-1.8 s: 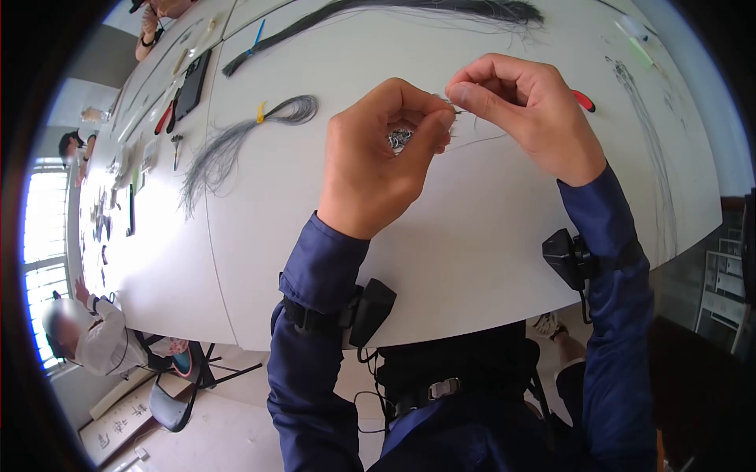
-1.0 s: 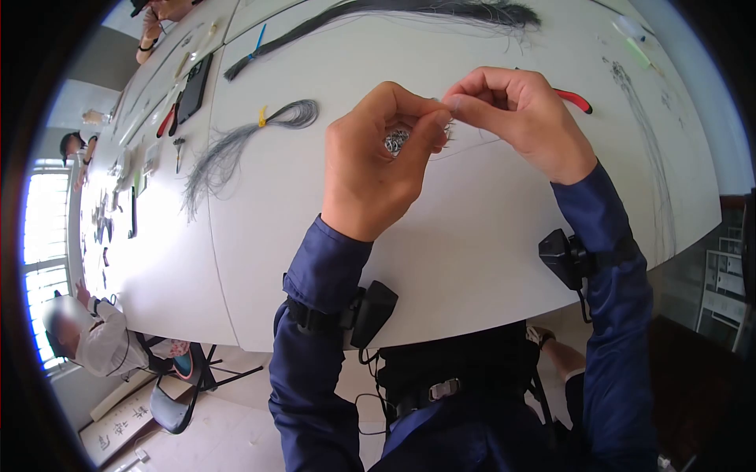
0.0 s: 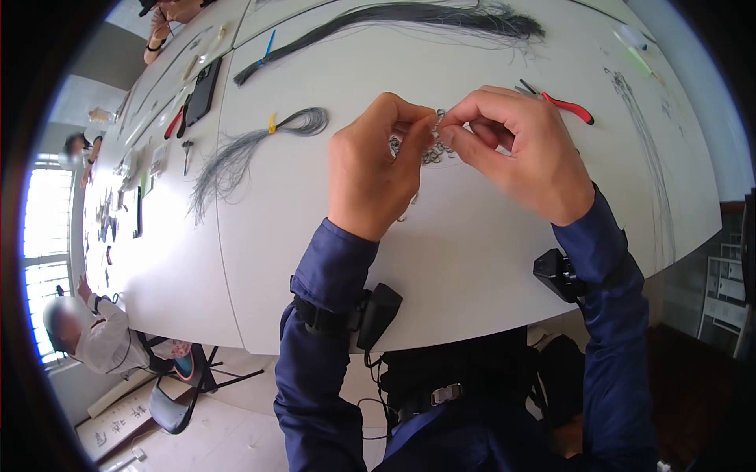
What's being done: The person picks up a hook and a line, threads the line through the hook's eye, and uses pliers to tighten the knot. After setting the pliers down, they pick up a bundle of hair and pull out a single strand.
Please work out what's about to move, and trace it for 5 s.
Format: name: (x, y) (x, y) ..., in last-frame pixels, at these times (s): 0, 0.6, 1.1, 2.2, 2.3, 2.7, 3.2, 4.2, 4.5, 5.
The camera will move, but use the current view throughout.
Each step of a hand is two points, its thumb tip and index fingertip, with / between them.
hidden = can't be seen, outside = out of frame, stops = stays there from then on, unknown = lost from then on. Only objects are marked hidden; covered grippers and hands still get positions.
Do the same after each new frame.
red and black pliers: (553, 104) (553, 104) (553, 104) (553, 104) (553, 104) (553, 104) (553, 104) (553, 104) (542, 105) (538, 101)
small metal fishing hook: (436, 122) (434, 117) (432, 114) (440, 110) (441, 109) (432, 101) (436, 109) hidden hidden hidden
thin gray strand of line: (441, 127) (457, 179) (447, 171) (464, 178) (458, 177) (462, 173) (461, 180) (487, 155) (485, 156) (481, 157)
left hand: (429, 124)/(424, 125) (446, 129)/(438, 129) (422, 113)/(419, 111) (442, 128)/(437, 123) (433, 116)/(424, 110) (423, 103)/(418, 103) (424, 107)/(431, 111) (407, 104)/(422, 118) (399, 103)/(416, 113) (389, 104)/(403, 107)
right hand: (451, 137)/(454, 128) (455, 120)/(449, 118) (451, 132)/(454, 124) (456, 129)/(455, 128) (453, 144)/(449, 144) (445, 112)/(437, 105) (449, 114)/(450, 112) (511, 90)/(514, 63) (541, 110)/(545, 86) (544, 109)/(549, 109)

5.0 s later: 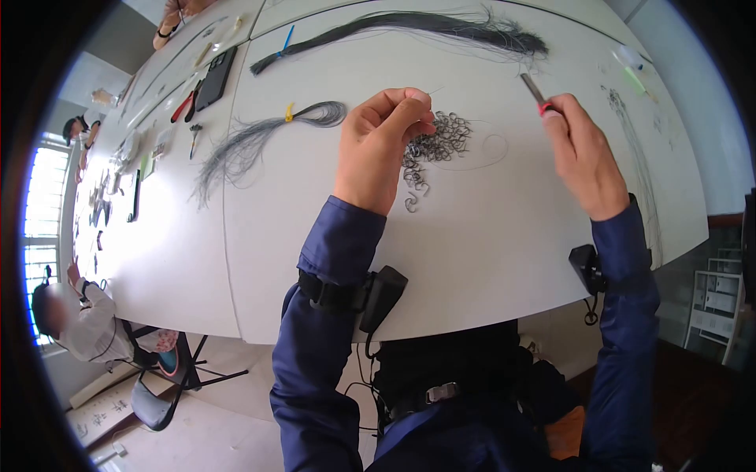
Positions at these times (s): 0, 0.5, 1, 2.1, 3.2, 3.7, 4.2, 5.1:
red and black pliers: (545, 107) (470, 116) (467, 123) (655, 86) (483, 126) (491, 153) (458, 121) (587, 107)
thin gray strand of line: (493, 153) (452, 169) (448, 168) (489, 85) (439, 97) (442, 96) (433, 97) (497, 77)
left hand: (416, 100)/(427, 104) (411, 98)/(425, 102) (418, 99)/(424, 104) (402, 99)/(416, 110) (388, 94)/(401, 95) (416, 98)/(423, 100) (420, 98)/(428, 101) (414, 103)/(425, 111)
right hand: (547, 117)/(551, 117) (470, 126)/(480, 126) (458, 130)/(480, 130) (654, 80)/(646, 95) (486, 121)/(472, 138) (504, 126)/(479, 159) (460, 118)/(457, 152) (593, 81)/(573, 100)

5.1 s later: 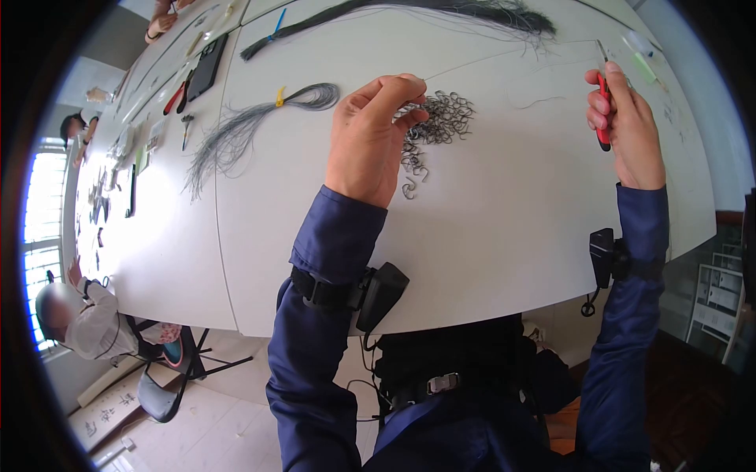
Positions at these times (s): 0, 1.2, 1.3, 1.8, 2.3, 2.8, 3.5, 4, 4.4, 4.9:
red and black pliers: (604, 90) (517, 88) (519, 86) (516, 89) (512, 91) (512, 90) (526, 86) (518, 88) (517, 86) (530, 88)
small metal fishing hook: hidden (486, 100) (485, 98) (485, 105) (484, 102) (483, 100) (489, 99) (487, 102) (488, 104) (470, 87)
thin gray strand of line: (502, 53) (472, 62) (469, 62) (467, 63) (480, 72) (470, 68) (477, 79) (468, 79) (462, 78) (481, 89)
left hand: (409, 82)/(421, 90) (467, 109)/(467, 97) (468, 109)/(465, 96) (465, 113)/(465, 100) (470, 113)/(468, 101) (469, 108)/(466, 98) (473, 106)/(473, 91) (472, 111)/(468, 96) (477, 117)/(470, 102) (464, 95)/(455, 90)
right hand: (608, 63)/(585, 82) (499, 94)/(491, 116) (500, 93)/(492, 115) (496, 97)/(491, 118) (496, 94)/(480, 118) (496, 95)/(483, 116) (505, 94)/(496, 118) (500, 98)/(491, 117) (500, 93)/(497, 108) (497, 95)/(495, 101)

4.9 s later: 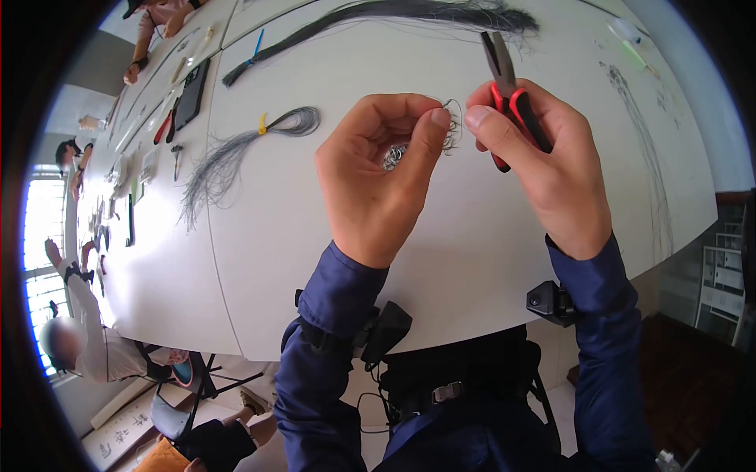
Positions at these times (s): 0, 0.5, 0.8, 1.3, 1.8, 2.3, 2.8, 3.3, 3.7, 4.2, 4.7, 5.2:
red and black pliers: (510, 101) (495, 100) (495, 102) (497, 110) (490, 139) (488, 144) (509, 112) (507, 117) (507, 114) (501, 122) (509, 123) (511, 126)
small metal fishing hook: (446, 106) (459, 111) (461, 119) (469, 133) (453, 124) (450, 126) (468, 117) (470, 130) (469, 127) (468, 136) stops
thin gray strand of line: (458, 107) (421, 96) (456, 110) (438, 100) (443, 105) (443, 105) (460, 116) (440, 100) (457, 117) (446, 104) (440, 102) (439, 102)
left hand: (440, 116)/(430, 111) (454, 125)/(449, 112) (446, 119)/(443, 99) (453, 133)/(446, 126) (440, 125)/(429, 116) (435, 124)/(431, 117) (451, 128)/(444, 111) (446, 139)/(447, 128) (450, 141)/(449, 120) (445, 144)/(448, 130) (442, 149)/(444, 127) (446, 143)/(444, 129)
right hand: (475, 115)/(474, 119) (470, 101)/(461, 115) (473, 108)/(468, 136) (479, 120)/(484, 138) (485, 141)/(496, 174) (479, 157)/(495, 174) (482, 119)/(483, 146) (482, 133)/(487, 148) (483, 133)/(485, 142) (483, 144)/(482, 147) (480, 140)/(484, 138) (483, 145)/(484, 137)

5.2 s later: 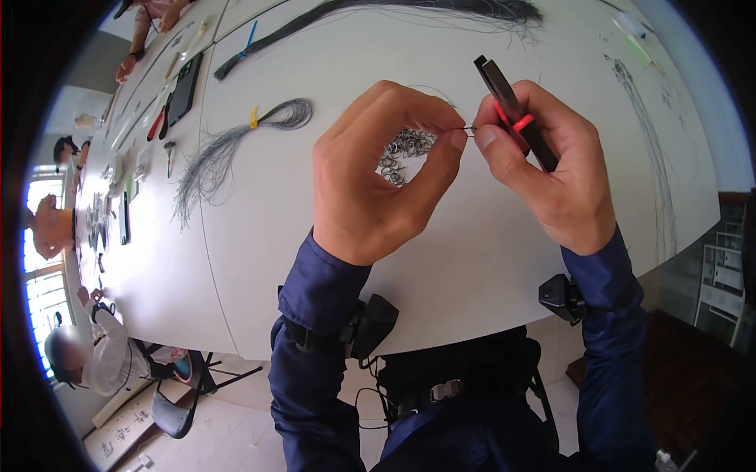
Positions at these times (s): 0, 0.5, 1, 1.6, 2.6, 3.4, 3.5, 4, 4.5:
red and black pliers: (516, 118) (504, 125) (500, 136) (506, 113) (505, 112) (500, 116) (500, 115) (512, 119) (515, 104)
small metal fishing hook: (469, 129) (449, 112) (448, 116) (475, 128) (469, 131) (467, 123) (468, 123) (465, 122) (477, 128)
thin gray strand of line: (437, 91) (435, 92) (438, 92) (437, 89) (435, 90) (436, 90) (437, 90) (468, 101) (438, 92)
left hand: (445, 136)/(442, 121) (430, 119)/(421, 111) (432, 121)/(424, 111) (447, 131)/(452, 116) (445, 124)/(457, 120) (453, 126)/(460, 124) (454, 125)/(461, 122) (454, 119)/(453, 117) (467, 137)/(464, 126)
right hand: (486, 139)/(487, 130) (482, 135)/(503, 145) (473, 145)/(506, 156) (491, 113)/(493, 157) (480, 122)/(478, 142) (474, 129)/(473, 136) (477, 129)/(475, 136) (486, 131)/(493, 143) (489, 119)/(491, 126)

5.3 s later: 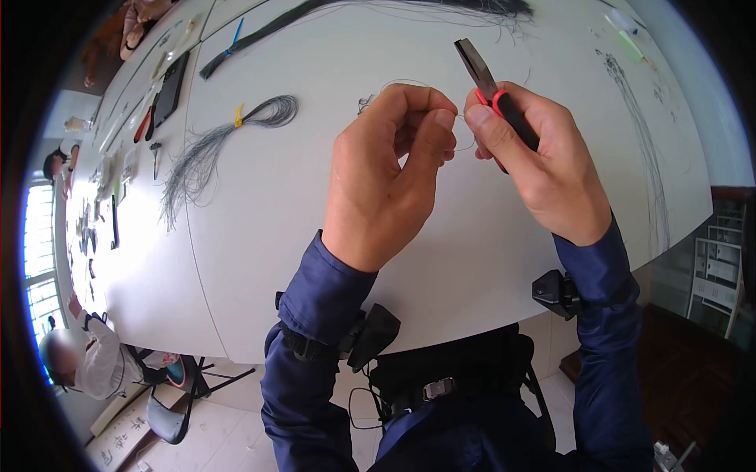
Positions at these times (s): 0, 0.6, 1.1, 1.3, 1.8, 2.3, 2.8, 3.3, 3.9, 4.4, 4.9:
red and black pliers: (493, 99) (499, 98) (500, 96) (499, 95) (480, 145) (472, 121) (480, 139) (503, 191) (522, 204) stops
small metal fishing hook: (457, 116) (465, 121) (465, 130) (467, 129) (437, 106) (437, 109) (418, 98) (454, 111) (506, 134) (511, 140) (512, 146)
thin gray strand of line: (421, 83) (421, 82) (422, 82) (422, 83) (449, 95) (427, 88) (441, 90) (464, 110) (552, 88) (547, 91) (548, 96)
left hand: (446, 113)/(447, 115) (450, 116)/(457, 115) (450, 116)/(459, 118) (455, 114)/(463, 121) (423, 92)/(425, 100) (426, 100)/(422, 106) (409, 89)/(411, 97) (426, 92)/(421, 93) (482, 140)/(482, 96) (492, 148)/(483, 131) (486, 154)/(489, 135)
right hand: (474, 111)/(475, 127) (478, 106)/(474, 125) (480, 103)/(477, 125) (478, 101)/(476, 124) (482, 145)/(479, 184) (470, 123)/(470, 169) (477, 150)/(482, 179) (506, 208)/(500, 170) (523, 140)/(514, 131) (536, 147)/(527, 140) (537, 138)/(517, 150)

